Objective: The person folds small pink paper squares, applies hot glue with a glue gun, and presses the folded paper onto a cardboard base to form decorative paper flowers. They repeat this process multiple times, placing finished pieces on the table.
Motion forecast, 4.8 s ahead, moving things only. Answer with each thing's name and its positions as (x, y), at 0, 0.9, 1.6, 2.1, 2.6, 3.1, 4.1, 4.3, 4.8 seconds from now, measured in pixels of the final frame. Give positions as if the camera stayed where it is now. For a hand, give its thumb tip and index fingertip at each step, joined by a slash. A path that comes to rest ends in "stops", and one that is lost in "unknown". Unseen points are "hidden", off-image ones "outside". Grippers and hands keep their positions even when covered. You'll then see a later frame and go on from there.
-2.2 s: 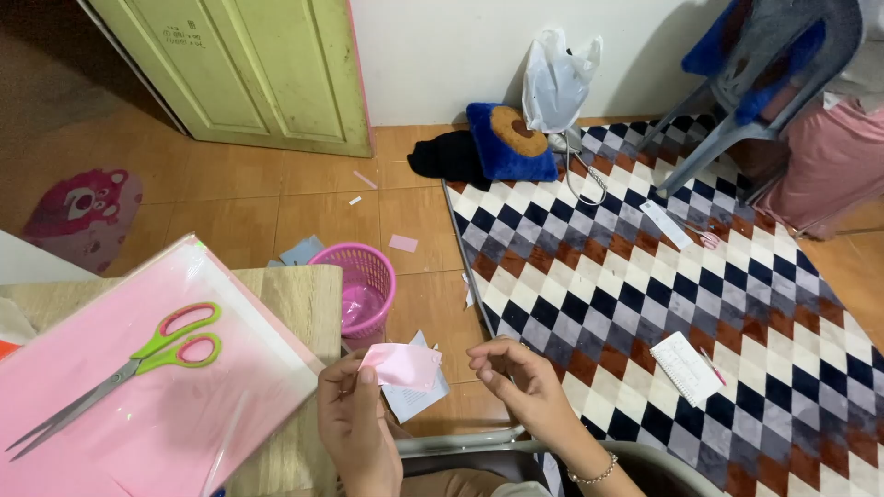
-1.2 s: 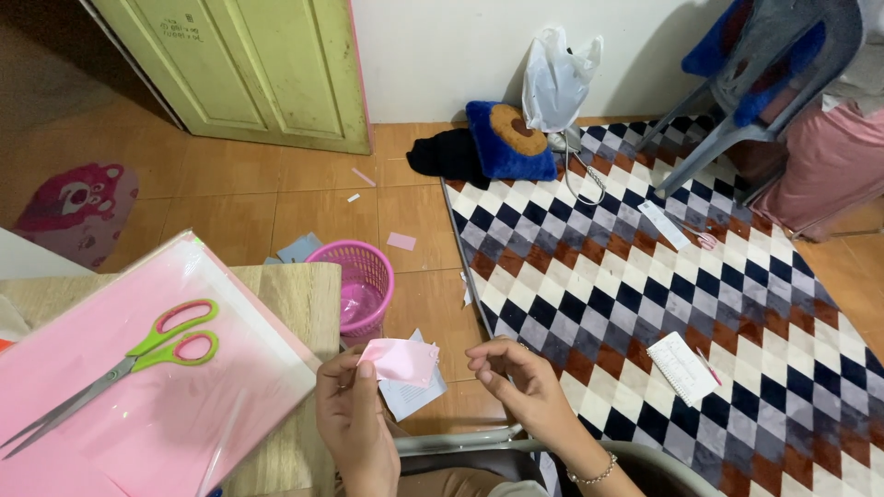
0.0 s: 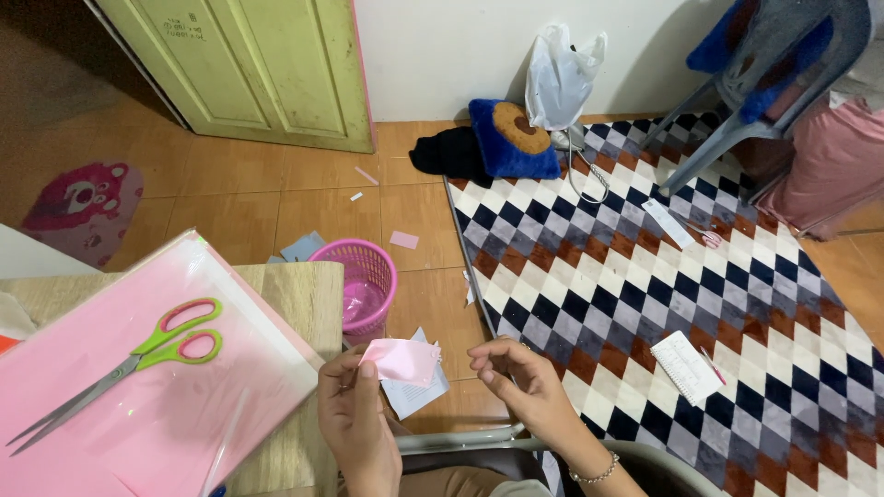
pink satin ribbon piece: (402, 360) (367, 388) outside outside outside outside outside outside outside
left hand: (366, 368)/(361, 362) (327, 408)/(327, 400) outside outside outside outside outside outside outside
right hand: (483, 371)/(470, 357) (444, 382)/(428, 370) outside outside outside outside outside outside outside

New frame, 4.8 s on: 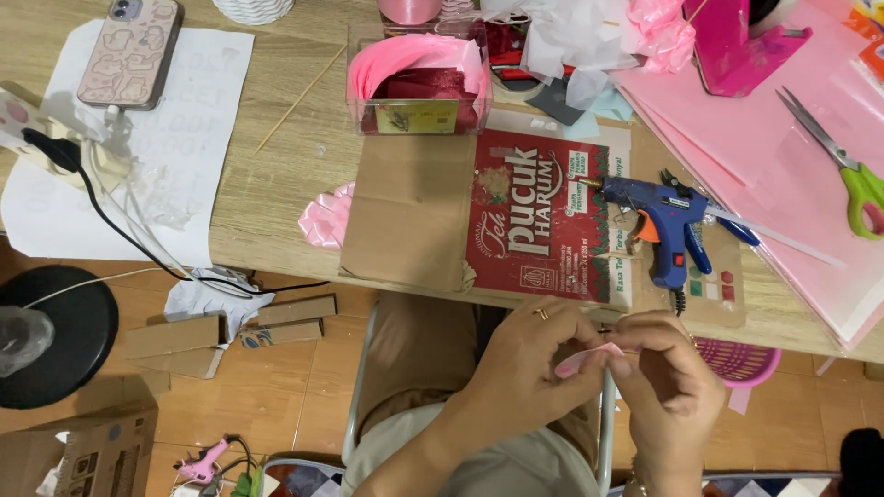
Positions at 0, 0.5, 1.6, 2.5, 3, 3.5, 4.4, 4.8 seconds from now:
pink satin ribbon piece: (587, 359) (616, 341) (313, 229) hidden hidden hidden hidden hidden
pink satin ribbon piece: hidden hidden hidden hidden hidden outside (527, 201) (527, 201)
blue hot glue gun: (666, 215) (666, 215) (666, 215) (666, 215) (666, 215) (664, 213) (662, 209) (694, 212)
left hand: (603, 352)/(592, 356) (618, 393)/(597, 359) (304, 253)/(300, 256) (325, 207)/(341, 176) (413, 206)/(411, 173) (417, 207)/(411, 172) (515, 226)/(521, 209) (516, 221)/(517, 211)
right hand: (608, 352)/(614, 346) (653, 324)/(645, 328) (390, 278)/(383, 240) (436, 223)/(424, 225) (436, 58)/(420, 34) outside (678, 230)/(695, 247) (684, 248)/(698, 243)

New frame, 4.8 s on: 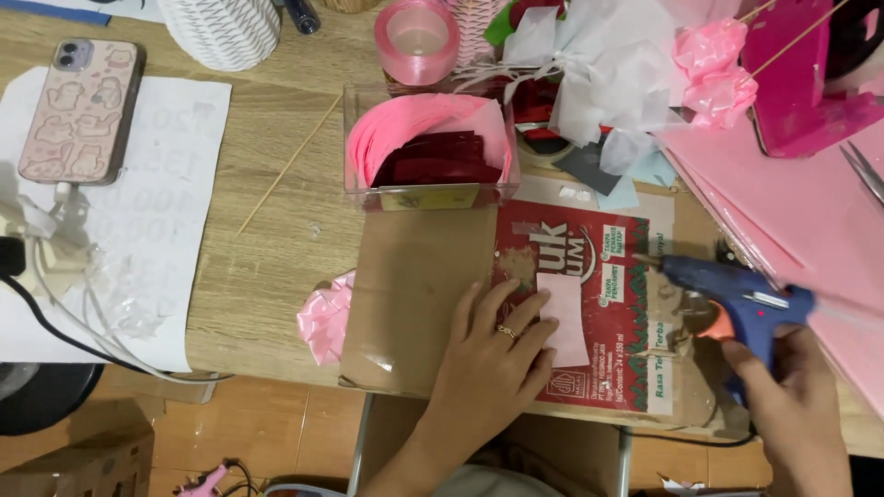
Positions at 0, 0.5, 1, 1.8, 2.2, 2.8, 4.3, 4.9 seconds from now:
blue hot glue gun: (746, 304) (676, 337) (643, 319) (688, 331) (680, 336) (695, 355) (684, 412) (690, 423)
right hand: (733, 346)/(749, 340) (658, 384)/(658, 372) (636, 357)/(644, 277) (665, 371)/(670, 369) (665, 373)/(675, 380) (679, 390)/(680, 356) (685, 455)/(676, 410) (691, 454)/(694, 442)

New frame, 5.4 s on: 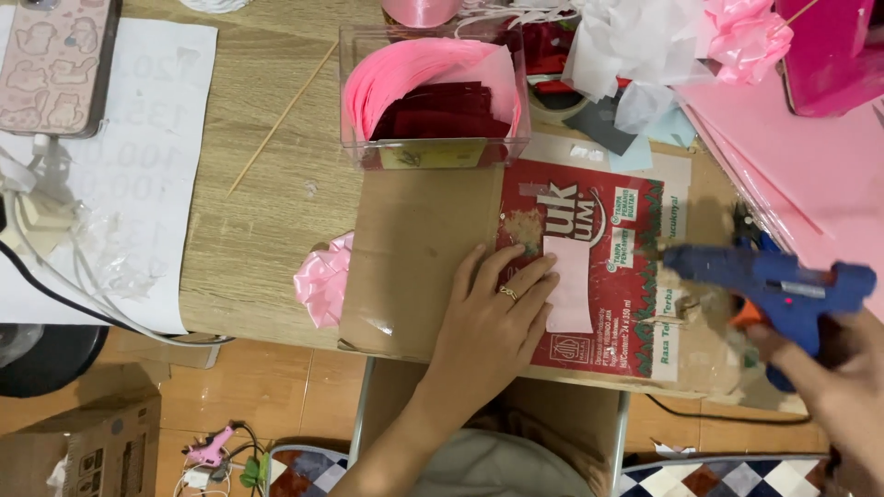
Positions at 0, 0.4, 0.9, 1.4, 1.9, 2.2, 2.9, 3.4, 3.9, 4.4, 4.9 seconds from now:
pink satin ribbon piece: (568, 283) (566, 286) (569, 290) (540, 328) (540, 329) (534, 340) (526, 349) (537, 355) (522, 343) (560, 276) (535, 311)
blue hot glue gun: (776, 287) (736, 231) (728, 231) stops
left hand: (546, 301)/(552, 280) (546, 303)/(553, 280) (547, 308)/(545, 293) (520, 309)/(523, 309) (532, 321)/(526, 293) (527, 310)/(523, 317) (527, 310)/(522, 320) (543, 324)/(530, 328) (499, 300)/(509, 300) (506, 300)/(507, 291) (524, 306)/(514, 317)
right hand: (750, 327)/(760, 297) (764, 260)/(778, 245) (589, 278)/(593, 280) (561, 297)/(563, 304) (547, 303)/(534, 309) (546, 314)/(543, 316) (547, 320)/(547, 296) (540, 327)/(538, 295) (591, 315)/(572, 300) (576, 298)/(573, 274) (560, 299)/(571, 295)

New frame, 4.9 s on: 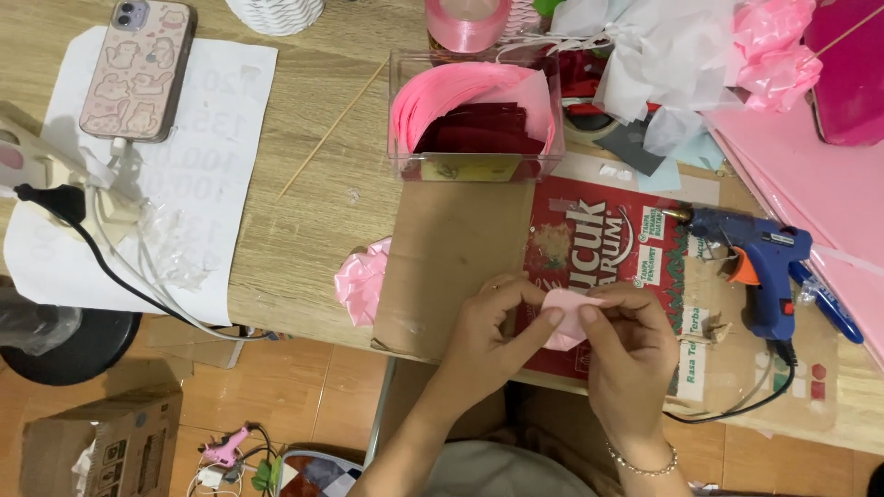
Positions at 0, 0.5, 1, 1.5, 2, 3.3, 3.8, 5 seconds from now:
pink satin ribbon piece: (566, 318) (552, 297) (563, 323) (561, 326) (471, 339) (338, 293) (338, 291) (344, 286)
left hand: (558, 311)/(548, 321) (553, 308)/(548, 313) (559, 315)/(551, 324) (557, 312)/(554, 323) (454, 331)/(465, 331) (336, 306)/(340, 268) (354, 309)/(333, 254) (361, 291)/(307, 242)
right hand: (590, 309)/(601, 305) (578, 301)/(566, 300) (577, 307)/(575, 297) (589, 309)/(563, 305) (476, 387)/(486, 343) (453, 356)/(436, 335) (444, 363)/(431, 346) (449, 361)/(435, 349)

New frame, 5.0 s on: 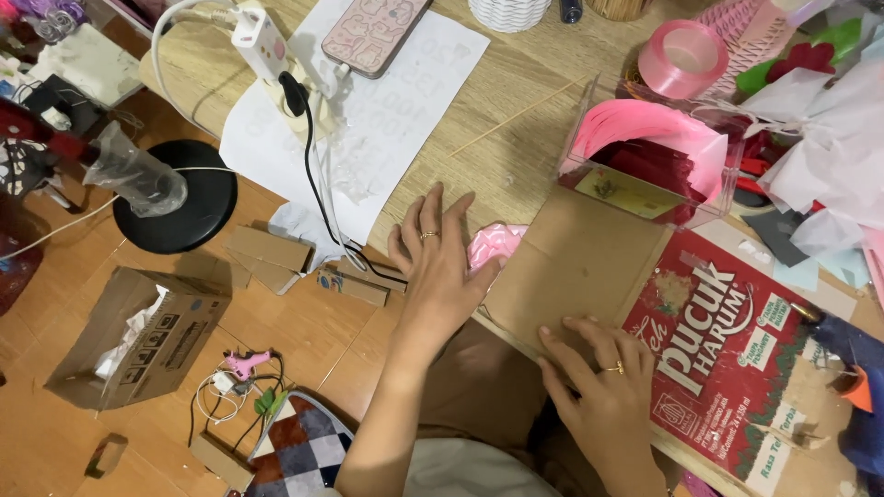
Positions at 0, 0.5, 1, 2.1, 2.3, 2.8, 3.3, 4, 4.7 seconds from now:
left hand: (497, 260)/(472, 201) (494, 242)/(479, 196) (459, 255)/(474, 264) (662, 412)/(677, 431) (687, 449)/(705, 477) outside outside outside (702, 322)/(706, 255)
right hand: (547, 353)/(545, 335) (549, 356)/(545, 333) (548, 354)/(543, 334) (690, 464)/(693, 440) outside/(725, 482) outside outside outside outside

